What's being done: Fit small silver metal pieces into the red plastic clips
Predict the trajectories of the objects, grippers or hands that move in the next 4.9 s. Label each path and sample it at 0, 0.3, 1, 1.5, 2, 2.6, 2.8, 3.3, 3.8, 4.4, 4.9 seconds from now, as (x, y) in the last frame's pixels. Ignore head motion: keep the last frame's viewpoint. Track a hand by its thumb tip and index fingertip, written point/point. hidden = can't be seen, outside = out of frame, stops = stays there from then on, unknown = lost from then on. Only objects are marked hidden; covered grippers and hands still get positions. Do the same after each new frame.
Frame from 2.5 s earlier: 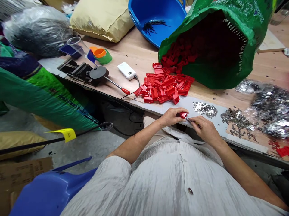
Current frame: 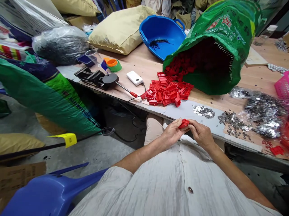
red plastic clip: (178, 103) (178, 103) (178, 103) (179, 123) (180, 120) (180, 120) (180, 120) (183, 120) (182, 120) (183, 120) (186, 122)
left hand: (183, 119)/(184, 121) (181, 119)/(180, 122) (182, 127)/(180, 126) (183, 124)/(183, 118) (182, 123)/(180, 115) (183, 122)/(180, 114) (183, 121)/(181, 114) (185, 120)/(184, 112) (185, 120)/(183, 112) (186, 121)/(184, 113) (192, 127)/(188, 117)
right hand: (189, 126)/(185, 122) (189, 121)/(184, 118) (178, 105)/(178, 99) (185, 123)/(184, 118) (194, 109)/(194, 110) (198, 112)/(196, 111) (197, 117)/(195, 115) (193, 121)/(188, 118) (209, 117)/(206, 114) (225, 121)/(224, 121) (214, 122)/(214, 122)

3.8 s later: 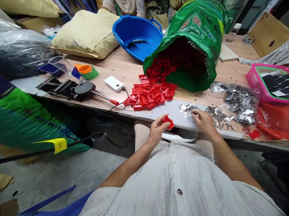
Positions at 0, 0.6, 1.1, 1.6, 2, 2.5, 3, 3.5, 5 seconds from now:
red plastic clip: (168, 122) (170, 122) (172, 124) (170, 126) (170, 128) (170, 128) (171, 129) (170, 126) (171, 125)
left hand: (170, 123)/(168, 114) (172, 123)/(170, 115) (178, 129)/(173, 119) (177, 130)/(174, 121) (177, 132)/(175, 122) (176, 133)/(173, 123) (178, 135)/(175, 124) (175, 129)/(172, 123) (173, 126)/(173, 116)
right hand: (194, 115)/(192, 112) (209, 116)/(209, 116) (198, 120)/(199, 119) (179, 126)/(177, 126) (179, 127)/(176, 127) (181, 126)/(178, 125) (178, 128)/(181, 129) (185, 120)/(185, 119) (178, 130)/(177, 127)

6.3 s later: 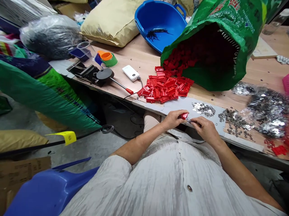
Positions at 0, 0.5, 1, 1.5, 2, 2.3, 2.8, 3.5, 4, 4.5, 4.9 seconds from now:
red plastic clip: (184, 116) (183, 116) (183, 116) (183, 116) (184, 117) (184, 118) (180, 115) (185, 124) (182, 124) (178, 127) hidden
left hand: (186, 122)/(189, 114) (186, 121)/(189, 115) (187, 122)/(188, 115) (186, 122)/(188, 116) (185, 123)/(188, 117) (186, 123)/(189, 117) (186, 118)/(185, 112) (183, 118)/(184, 121) (180, 120)/(179, 123) (178, 126)/(175, 125) (176, 126)/(176, 124)
right hand: (192, 123)/(190, 121) (191, 122)/(188, 122) (191, 122)/(189, 121) (190, 121)/(188, 122) (190, 122)/(188, 122) (189, 122)/(187, 122) (193, 121)/(190, 118) (193, 125)/(186, 122) (185, 127)/(184, 120) (180, 103)/(177, 98) (175, 97)/(169, 92)

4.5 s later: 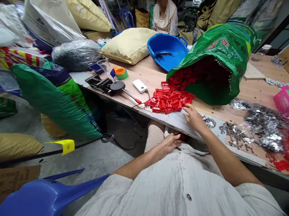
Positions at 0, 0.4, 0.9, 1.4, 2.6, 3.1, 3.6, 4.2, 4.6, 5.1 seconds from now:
red plastic clip: hidden (176, 105) (180, 133) (190, 136) (189, 132) (190, 134) (190, 133) (189, 137) (189, 138) (184, 129)
left hand: (182, 135)/(178, 134) (180, 135)/(180, 134) (178, 127)/(182, 129) (189, 137)/(191, 130) (193, 136)/(192, 130) (194, 137)/(195, 132) (194, 137)/(193, 131) (195, 142)/(194, 135) (193, 145)/(190, 135) (186, 133)/(182, 126)
right hand: (184, 114)/(181, 109) (179, 108)/(174, 103) (188, 138)/(179, 133) (228, 135)/(228, 135) (199, 134)/(198, 134) (196, 134)/(194, 135) (197, 132)/(197, 132) (193, 136)/(195, 135) (195, 139)/(195, 135) (200, 121)/(199, 121)

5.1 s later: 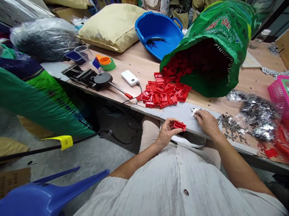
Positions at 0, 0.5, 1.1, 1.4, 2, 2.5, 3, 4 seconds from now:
red plastic clip: (180, 125) (179, 124) (183, 123) (184, 124) (186, 126) (182, 121) stops
left hand: (182, 130)/(177, 122) (181, 127)/(178, 118) (185, 126)/(184, 115) (186, 127)/(186, 115) (187, 130)/(188, 119) (185, 126)/(185, 117) (184, 125)/(187, 119) (183, 125)/(186, 121)
right hand: (196, 115)/(195, 115) (196, 117)/(196, 117) (192, 130)/(185, 129) (193, 132)/(186, 131) (193, 133)/(193, 129) (194, 127)/(188, 123) (190, 127)/(186, 125) (190, 126)/(187, 126)

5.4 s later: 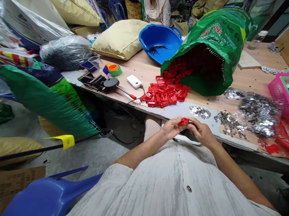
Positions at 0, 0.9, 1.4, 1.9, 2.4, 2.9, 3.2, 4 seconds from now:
red plastic clip: (183, 122) (177, 130) hidden hidden hidden hidden hidden hidden
red plastic clip: hidden (174, 99) (174, 100) (179, 125) (182, 124) (181, 123) (181, 123) (184, 124)
left hand: (183, 117)/(182, 120) (177, 127)/(175, 126) (176, 124)/(177, 125) (182, 125)/(181, 122) (186, 128)/(183, 122) (184, 127)/(183, 119) (185, 128)/(183, 120) (188, 128)/(188, 121)
right hand: (188, 125)/(185, 119) (180, 108)/(179, 104) (175, 104)/(175, 104) (196, 124)/(194, 122) (218, 120)/(219, 120) (222, 121)/(222, 121) (223, 120)/(223, 119) (190, 125)/(187, 124)

